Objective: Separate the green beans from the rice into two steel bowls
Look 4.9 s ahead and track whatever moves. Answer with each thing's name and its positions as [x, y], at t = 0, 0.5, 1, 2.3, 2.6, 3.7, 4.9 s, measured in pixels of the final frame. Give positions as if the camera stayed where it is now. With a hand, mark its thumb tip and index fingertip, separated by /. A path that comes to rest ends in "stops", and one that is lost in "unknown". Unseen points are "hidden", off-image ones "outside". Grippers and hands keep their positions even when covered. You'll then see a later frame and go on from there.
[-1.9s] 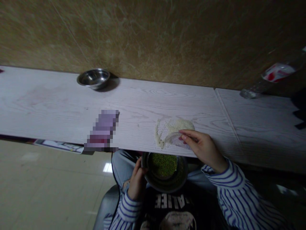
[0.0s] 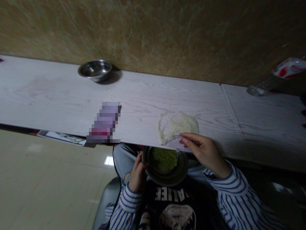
clear plastic protractor: [176, 141] [175, 139] [174, 141] [175, 140] [181, 135] [172, 136] [174, 137]
right hand: [182, 139]/[176, 135] [181, 137]/[176, 134] [180, 139]/[175, 136] [182, 139]/[176, 135] [188, 135]/[183, 130] [179, 133]/[173, 130] [181, 135]/[175, 131]

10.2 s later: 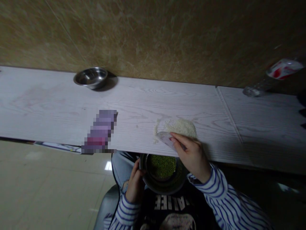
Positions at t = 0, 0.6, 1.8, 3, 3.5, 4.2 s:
clear plastic protractor: [167, 139] [169, 130] [175, 130] [183, 121] [190, 117] [200, 122]
right hand: [175, 138]/[169, 134] [175, 131]/[169, 125] [182, 130]/[174, 129] [189, 121]/[182, 120] [197, 117]/[190, 113] [205, 122]/[200, 118]

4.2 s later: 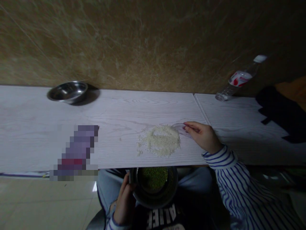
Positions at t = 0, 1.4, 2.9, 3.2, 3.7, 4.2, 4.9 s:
clear plastic protractor: [181, 128] [175, 133] [168, 140] [169, 142] [162, 147] [160, 151] [172, 141]
right hand: [185, 128]/[181, 125] [175, 130]/[173, 128] [169, 137]/[165, 135] [173, 138]/[166, 136] [166, 143]/[159, 141] [165, 147]/[158, 144] [175, 138]/[170, 135]

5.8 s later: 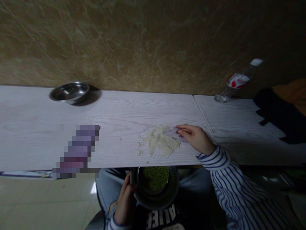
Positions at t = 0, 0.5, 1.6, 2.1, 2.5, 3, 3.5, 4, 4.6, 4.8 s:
clear plastic protractor: [175, 134] [171, 126] [169, 127] [168, 120] [165, 134] [165, 141] [161, 148] [155, 159] [140, 154] [153, 146]
right hand: [178, 130]/[174, 128] [174, 124]/[170, 122] [172, 125]/[166, 123] [172, 120]/[167, 117] [172, 132]/[165, 129] [170, 140]/[165, 136] [167, 147]/[161, 143] [162, 157]/[155, 154] [148, 154]/[139, 150] [158, 146]/[151, 142]

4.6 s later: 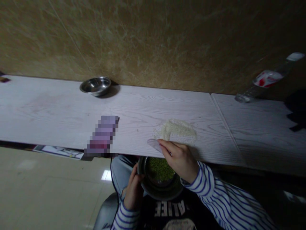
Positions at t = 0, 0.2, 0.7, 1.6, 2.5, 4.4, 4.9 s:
large steel bowl of green beans: [161, 176] [161, 176] [163, 177] [164, 178] [165, 178] [160, 188] [149, 206]
clear plastic protractor: [156, 145] [168, 139] [172, 130] [174, 128] [188, 123] [188, 135] [193, 135]
left hand: [143, 172]/[143, 160] [142, 172]/[143, 160] [143, 172]/[144, 160] [143, 172]/[144, 160] [146, 172]/[146, 160] [137, 177]/[141, 165] [121, 193]/[129, 179]
right hand: [164, 146]/[156, 141] [173, 140]/[166, 135] [177, 129]/[171, 124] [179, 126]/[173, 121] [192, 122]/[187, 117] [192, 135]/[185, 131] [196, 134]/[191, 128]

